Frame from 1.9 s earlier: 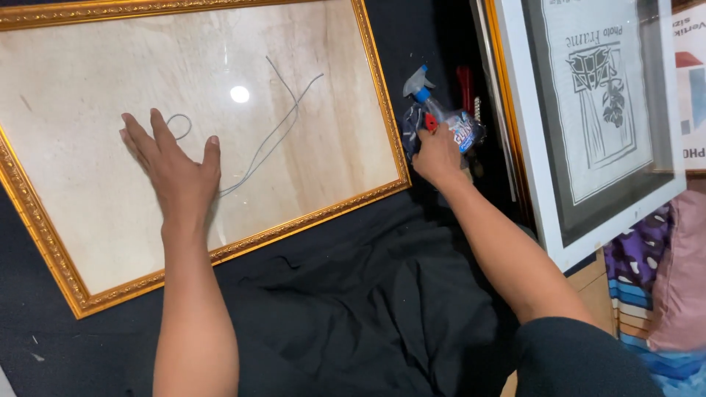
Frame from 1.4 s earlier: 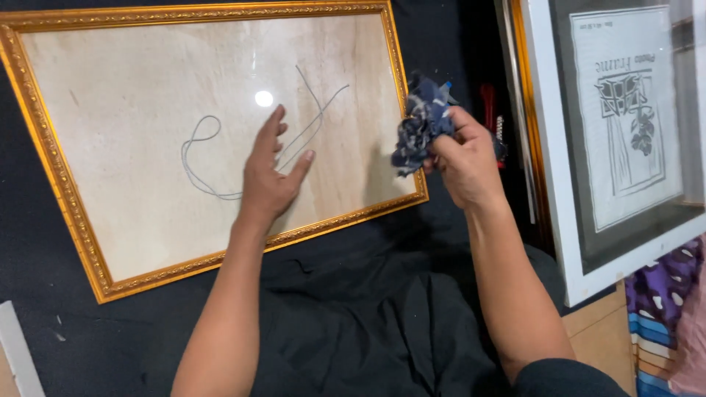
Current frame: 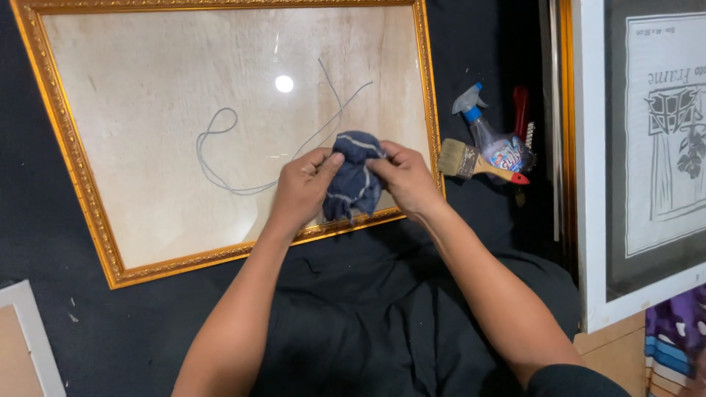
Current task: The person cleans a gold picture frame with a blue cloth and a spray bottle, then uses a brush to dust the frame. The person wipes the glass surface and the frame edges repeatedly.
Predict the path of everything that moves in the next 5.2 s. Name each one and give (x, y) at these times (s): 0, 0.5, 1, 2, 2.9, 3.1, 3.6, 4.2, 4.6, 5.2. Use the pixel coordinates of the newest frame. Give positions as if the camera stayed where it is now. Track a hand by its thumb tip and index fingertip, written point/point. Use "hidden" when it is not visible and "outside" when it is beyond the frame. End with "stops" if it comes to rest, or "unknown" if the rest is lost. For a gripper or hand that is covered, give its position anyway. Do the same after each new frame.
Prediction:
dark blue checked cloth: (353, 176) (389, 168) (176, 207) (176, 191) (199, 159) (153, 168) (358, 124) (362, 104) (190, 117) (388, 91)
left hand: (340, 153)/(349, 158) (170, 255)/(76, 201) (168, 260)/(100, 220) (170, 261)/(91, 220) (170, 263)/(95, 221) (173, 268)/(96, 222) stops
right hand: (365, 162)/(358, 147) (379, 187)/(394, 160) (146, 262)/(147, 237) (149, 250)/(156, 219) (134, 218)/(173, 174) (133, 221)/(130, 192) (303, 128)/(334, 111) (348, 136)/(346, 108) (122, 171)/(158, 130) (364, 125)/(378, 95)

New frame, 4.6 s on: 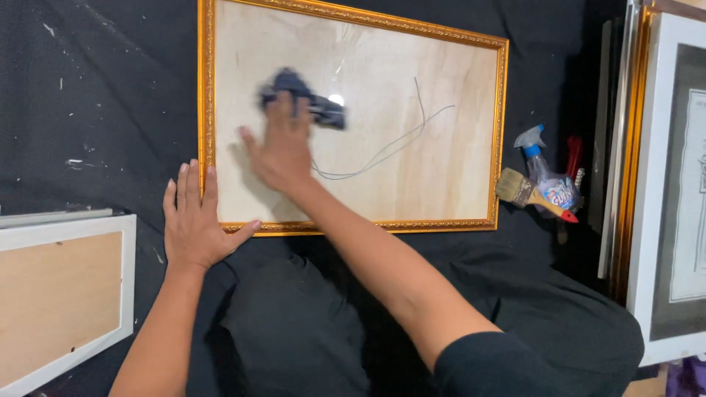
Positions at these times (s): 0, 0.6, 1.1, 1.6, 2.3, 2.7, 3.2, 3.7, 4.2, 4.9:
dark blue checked cloth: (298, 101) (464, 116) (320, 89) (417, 110) (278, 85) (472, 96) (242, 64) (490, 68) (259, 22) (339, 211)
right hand: (241, 131)/(273, 106) (441, 139)/(456, 116) (291, 114)/(300, 86) (413, 130)/(422, 103) (278, 120)/(281, 80) (453, 95)/(481, 96) (224, 102)/(227, 62) (465, 55)/(482, 62) (200, 28)/(219, 9) (332, 251)/(321, 221)

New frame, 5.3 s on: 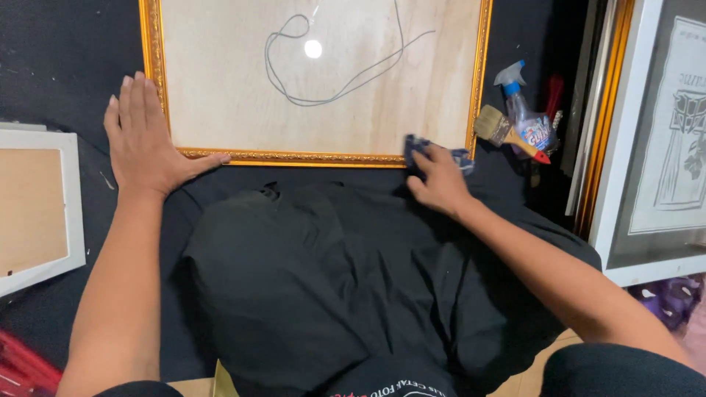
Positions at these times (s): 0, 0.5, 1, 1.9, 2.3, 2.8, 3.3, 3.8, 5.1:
dark blue checked cloth: (436, 156) (266, 140) (460, 149) outside outside outside (230, 84) (362, 139) (366, 152)
left hand: (226, 156)/(146, 79) (225, 153)/(149, 76) (217, 142)/(175, 81) (214, 149)/(179, 75) (218, 143)/(172, 73) (218, 145)/(168, 79) (224, 145)/(146, 80) (225, 154)/(154, 81) (185, 125)/(155, 82)
right hand: (412, 177)/(413, 153) (247, 166)/(228, 148) (444, 179)/(454, 142) outside outside outside (211, 140)/(176, 122) (355, 180)/(327, 165) (363, 187)/(322, 165)

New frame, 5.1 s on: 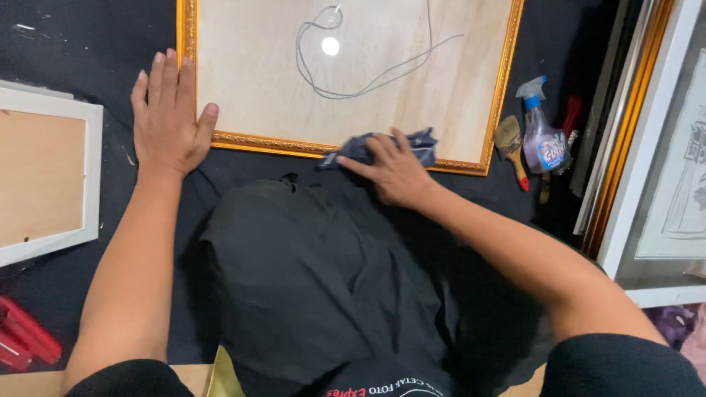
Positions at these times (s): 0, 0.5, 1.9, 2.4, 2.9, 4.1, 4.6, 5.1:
dark blue checked cloth: (384, 150) (260, 113) hidden outside hidden (467, 158) (486, 143) (486, 143)
spray bottle with blue collar: (541, 130) (541, 130) (541, 130) (541, 130) (541, 130) (541, 130) (539, 125) (480, 134)
left hand: (213, 104)/(188, 59) (157, 90)/(124, 49) (195, 87)/(172, 53) (196, 87)/(176, 54) (196, 91)/(172, 55) (190, 91)/(173, 50) (192, 94)/(168, 59) (191, 93)/(166, 60)
right hand: (377, 184)/(339, 158) (216, 159)/(185, 139) unknown

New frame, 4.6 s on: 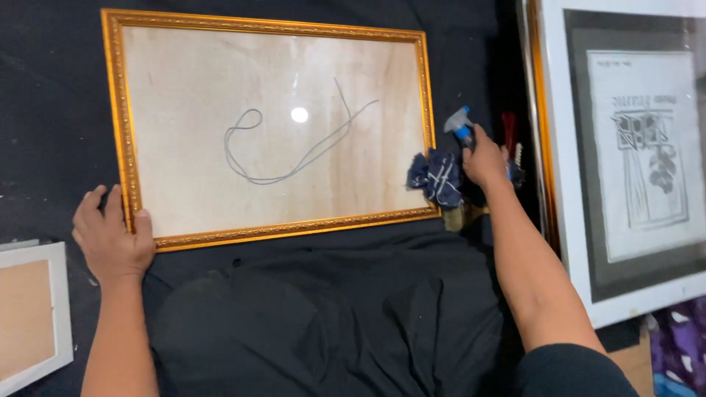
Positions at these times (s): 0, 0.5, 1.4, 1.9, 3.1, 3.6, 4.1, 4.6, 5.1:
dark blue checked cloth: (436, 178) (436, 178) (436, 178) (422, 175) (358, 162) (251, 184) (285, 144) (326, 158) (214, 122)
spray bottle with blue collar: (481, 149) (402, 182) (495, 147) (483, 161) stops
left hand: (139, 211)/(114, 189) (136, 212)/(111, 191) (137, 210)/(112, 187) (134, 211)/(110, 189) (124, 209)/(112, 189) (135, 209)/(112, 187) (136, 212)/(122, 201) (134, 211)/(114, 191) (138, 214)/(119, 194)
right hand: (467, 148)/(476, 122) (384, 169)/(377, 167) (479, 140)/(493, 112) (422, 183)/(422, 179) (343, 182)/(342, 171) (262, 196)/(259, 189) (280, 166)/(277, 161) (331, 152)/(332, 146) (204, 147)/(204, 133)

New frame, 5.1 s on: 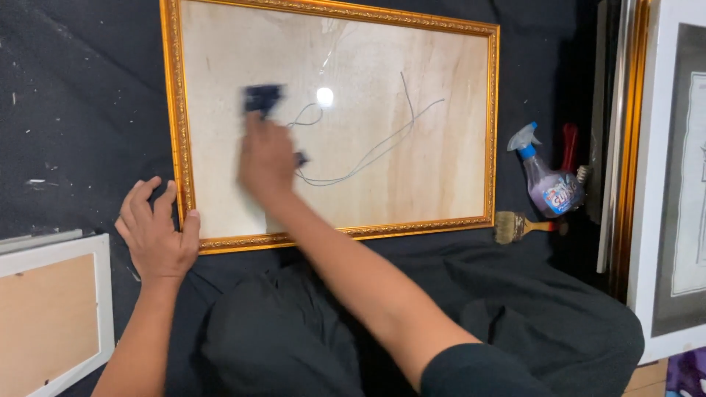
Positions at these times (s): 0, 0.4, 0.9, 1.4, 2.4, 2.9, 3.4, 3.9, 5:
dark blue checked cloth: (268, 112) (367, 112) (272, 57) (379, 74) (325, 47) (407, 23) (184, 14) (209, 217) (200, 181)
left hand: (191, 210)/(172, 187) (190, 210)/(168, 186) (189, 208)/(175, 177) (187, 211)/(164, 177) (191, 210)/(170, 179) (196, 208)/(173, 176) (189, 209)/(168, 176) (175, 206)/(169, 178) (169, 212)/(158, 184)
right hand: (257, 139)/(258, 123) (387, 126)/(383, 105) (268, 99)/(274, 80) (397, 103)/(396, 84) (356, 69)/(348, 47) (389, 46)/(387, 32) (200, 28)/(186, 14) (244, 241)/(225, 233) (214, 198)/(206, 193)

